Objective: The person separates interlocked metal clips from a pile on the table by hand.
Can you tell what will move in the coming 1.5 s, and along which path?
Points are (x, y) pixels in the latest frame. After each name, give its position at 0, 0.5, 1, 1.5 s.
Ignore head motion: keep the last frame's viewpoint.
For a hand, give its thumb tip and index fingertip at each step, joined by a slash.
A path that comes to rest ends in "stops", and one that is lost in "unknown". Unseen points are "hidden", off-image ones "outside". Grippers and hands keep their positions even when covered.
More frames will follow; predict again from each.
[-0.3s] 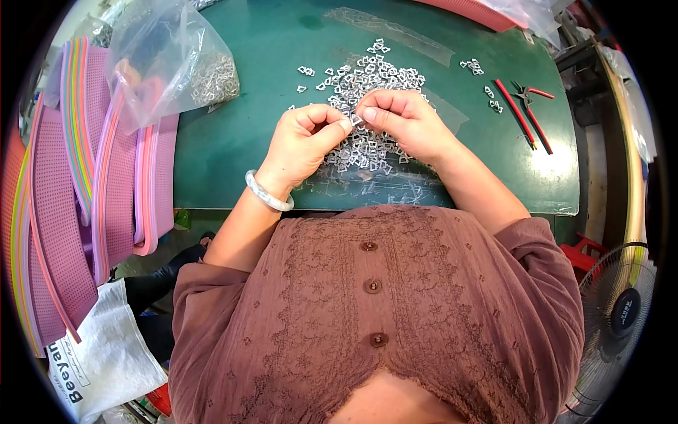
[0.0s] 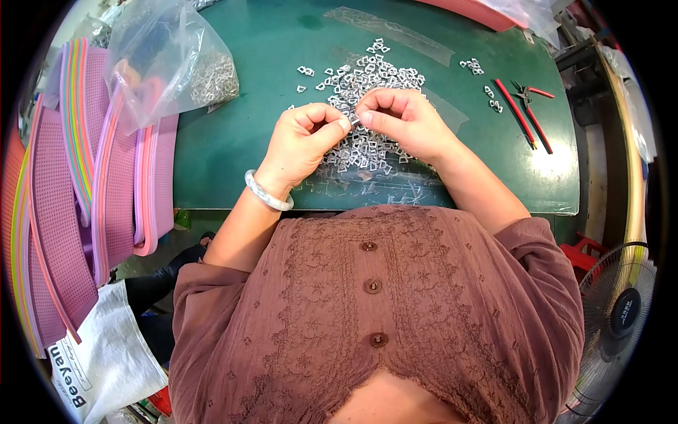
left hand: (347, 124)/(349, 127) (339, 116)/(343, 124) stops

